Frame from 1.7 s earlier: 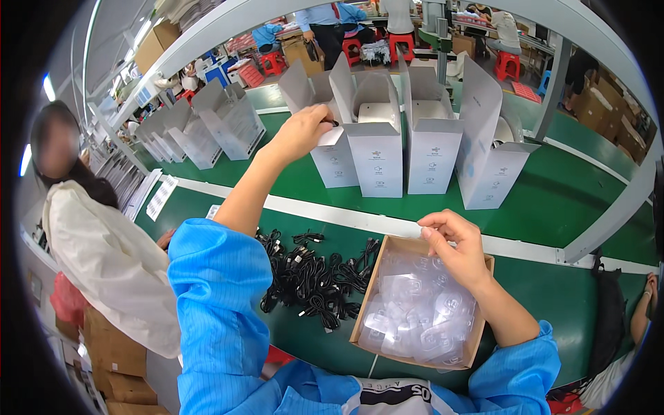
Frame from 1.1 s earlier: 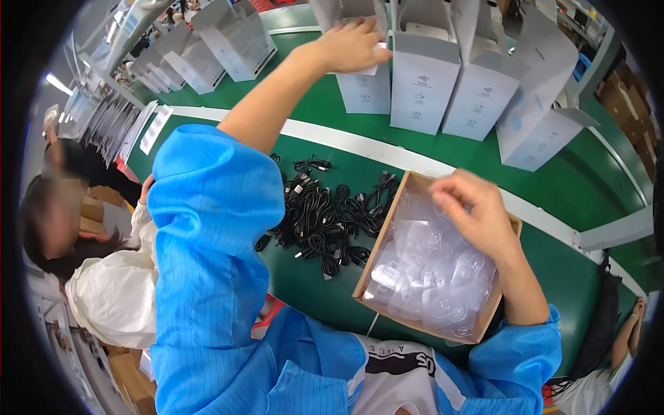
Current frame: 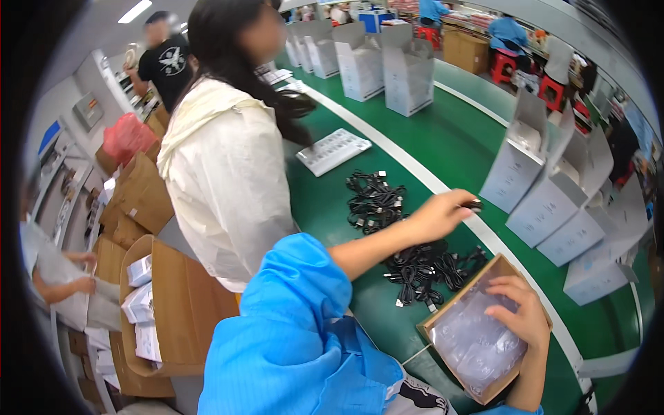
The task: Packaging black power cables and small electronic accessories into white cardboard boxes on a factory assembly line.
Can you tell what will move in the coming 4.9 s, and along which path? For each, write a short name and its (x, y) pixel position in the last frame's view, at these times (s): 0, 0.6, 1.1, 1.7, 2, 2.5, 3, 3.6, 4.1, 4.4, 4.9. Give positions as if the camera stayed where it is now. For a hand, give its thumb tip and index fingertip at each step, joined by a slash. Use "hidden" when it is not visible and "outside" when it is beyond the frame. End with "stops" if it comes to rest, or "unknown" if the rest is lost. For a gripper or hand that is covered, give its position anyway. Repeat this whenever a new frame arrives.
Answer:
coiled black USB cable: (472, 205) (515, 219) (513, 242) (495, 282) (498, 260) (490, 247) (485, 234) (501, 268) (504, 252) (498, 253) (477, 108)
clear plastic adhesive hook: hidden hidden (499, 280) (493, 272) (489, 268) (480, 250) (485, 246) (485, 252) (485, 258) (485, 261) (468, 116)
left hand: (470, 213)/(476, 201) (511, 228)/(515, 218) (510, 256)/(522, 227) (490, 281)/(515, 267) (495, 268)/(499, 218) (479, 253)/(488, 238) (480, 236)/(487, 224) (488, 276)/(511, 249) (491, 256)/(504, 231) (488, 263)/(501, 239) (468, 116)/(470, 103)
right hand: (487, 313)/(496, 301) (511, 269)/(509, 274) (524, 267)/(518, 271) (499, 267)/(495, 267) (499, 263)/(501, 253) (489, 254)/(497, 244) (490, 253)/(499, 231) (509, 255)/(495, 249) (505, 258)/(507, 252) (502, 259)/(505, 251) (499, 254)/(498, 250)

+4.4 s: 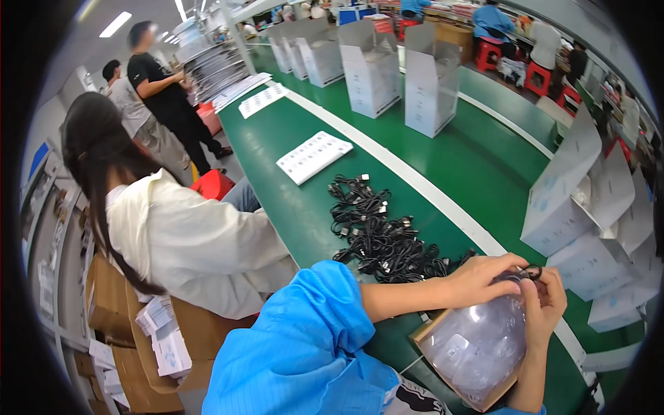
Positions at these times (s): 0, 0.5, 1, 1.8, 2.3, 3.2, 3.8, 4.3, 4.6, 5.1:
coiled black USB cable: (522, 275) (500, 112) (434, 54) hidden hidden hidden hidden hidden hidden hidden
coiled black USB cable: hidden hidden hidden hidden hidden (451, 198) (471, 265) (370, 40) (373, 68) (380, 70)
clear plastic adhesive hook: (508, 284) (491, 122) hidden hidden hidden hidden hidden hidden hidden hidden
left hand: (512, 287)/(525, 260) (491, 122)/(491, 107) (428, 63)/(428, 57) (452, 93)/(445, 70) (453, 118)/(450, 111) (445, 207)/(456, 189) (455, 253)/(481, 246) (371, 47)/(367, 36) (366, 73)/(368, 64) (387, 79)/(386, 73)
right hand: (526, 282)/(530, 273) (523, 276)/(522, 271) (510, 271)/(508, 267) (496, 262)/(494, 259) (474, 280)/(476, 266) (492, 235)/(486, 234) (469, 242)/(458, 239) (456, 242)/(447, 236) (452, 236)/(444, 230) (446, 235)/(438, 229)

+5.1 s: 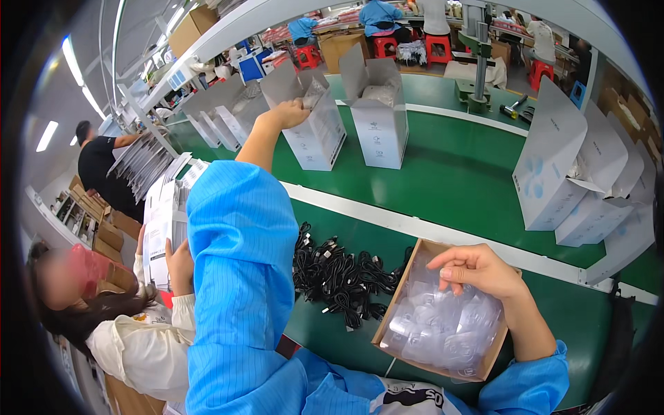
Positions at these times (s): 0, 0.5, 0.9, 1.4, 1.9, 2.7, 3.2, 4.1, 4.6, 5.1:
coiled black USB cable: hidden hidden hidden (366, 254) (371, 249) (421, 216) (400, 217) (406, 232) stops
left hand: (306, 114)/(303, 107) (293, 98)/(287, 92) (314, 111)/(309, 113) (340, 148)/(340, 133) (366, 256)/(365, 246) (414, 221)/(425, 210) (391, 215)/(405, 203) (413, 247)/(416, 220) (417, 250)/(418, 232) (412, 250)/(417, 234)
right hand: (443, 273)/(431, 267) (438, 263)/(428, 259) (436, 264)/(426, 260) (427, 270)/(425, 250) (422, 280)/(414, 254) (429, 274)/(424, 263) (414, 263)/(415, 258) (420, 241)/(423, 237) (420, 241)/(429, 232) (417, 239)/(429, 235)

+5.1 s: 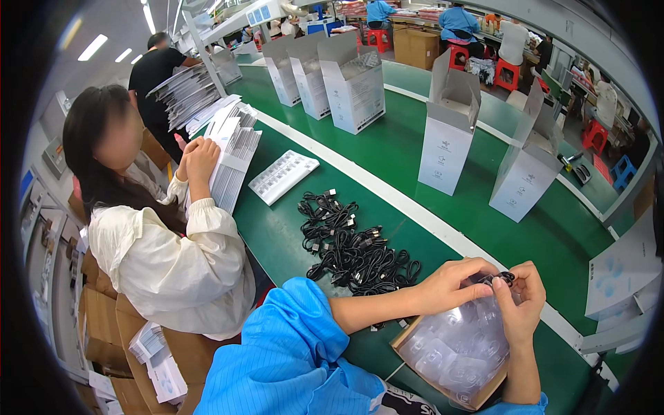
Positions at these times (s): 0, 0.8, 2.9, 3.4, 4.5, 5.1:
coiled black USB cable: (495, 279) (478, 250) (339, 76) (350, 74) hidden hidden
coiled black USB cable: hidden hidden (395, 239) (395, 239) (408, 208) (394, 220)
clear plastic adhesive hook: (482, 287) (466, 264) hidden hidden hidden hidden
left hand: (488, 291)/(495, 275) (471, 263)/(477, 252) (335, 77)/(337, 70) (358, 84)/(351, 66) (392, 220)/(409, 197) (393, 237)/(403, 212)
right hand: (496, 282)/(508, 281) (450, 325)/(471, 294) (411, 292)/(419, 285) (410, 286)/(418, 277) (415, 233)/(414, 220) (410, 233)/(405, 216)

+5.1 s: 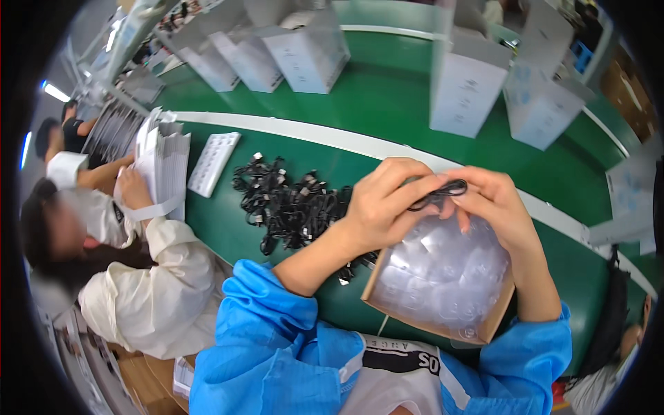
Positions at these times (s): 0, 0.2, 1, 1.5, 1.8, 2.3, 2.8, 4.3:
coiled black USB cable: (439, 193) (428, 184) (378, 116) (218, 13) (216, 47) hidden hidden hidden
clear plastic adhesive hook: (436, 207) (428, 199) (381, 139) hidden hidden hidden hidden hidden
left hand: (428, 208)/(434, 175) (427, 206)/(428, 172) (375, 141)/(370, 115) (219, 17)/(211, 16) (218, 51)/(212, 49) (253, 44)/(250, 38) (245, 37)/(237, 30) (394, 213)/(411, 189)
right hand: (453, 200)/(436, 178) (446, 199)/(438, 169) (446, 194)/(443, 184) (427, 208)/(423, 202) (418, 208)/(416, 203) (411, 210)/(408, 204) (400, 224)/(395, 202) (412, 167)/(399, 169)

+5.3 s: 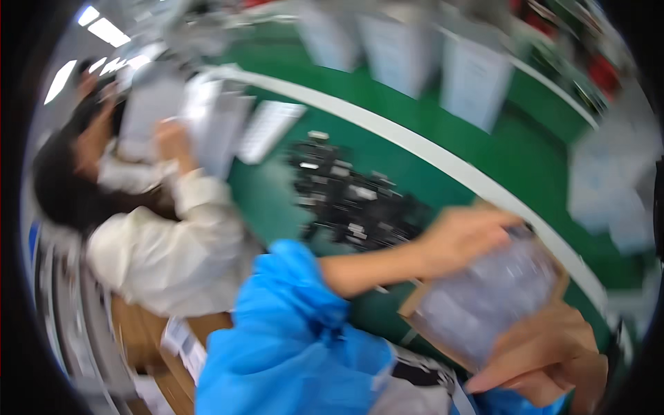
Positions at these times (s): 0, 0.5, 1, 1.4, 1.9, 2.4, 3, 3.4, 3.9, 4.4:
coiled black USB cable: (518, 229) (511, 229) (511, 225) (393, 48) outside outside (349, 10) (355, 14) hidden hidden
clear plastic adhesive hook: (514, 240) (501, 240) (501, 236) (396, 69) hidden hidden hidden hidden hidden hidden
left hand: (502, 239)/(516, 216) (494, 239)/(509, 220) (497, 232)/(510, 212) (376, 52)/(399, 51) outside (319, 2)/outside (340, 9)/(344, 3) (349, 16)/(352, 9) (371, 27)/(358, 7) (395, 131)/(397, 92)
right hand: (491, 381)/(481, 375) (537, 360)/(531, 359) (524, 355)/(511, 356) (519, 286)/(511, 280) (492, 269)/(487, 261) (482, 274)/(480, 256) (487, 257)/(480, 248) (484, 252)/(474, 243) (478, 244)/(470, 235) (458, 255)/(449, 232)

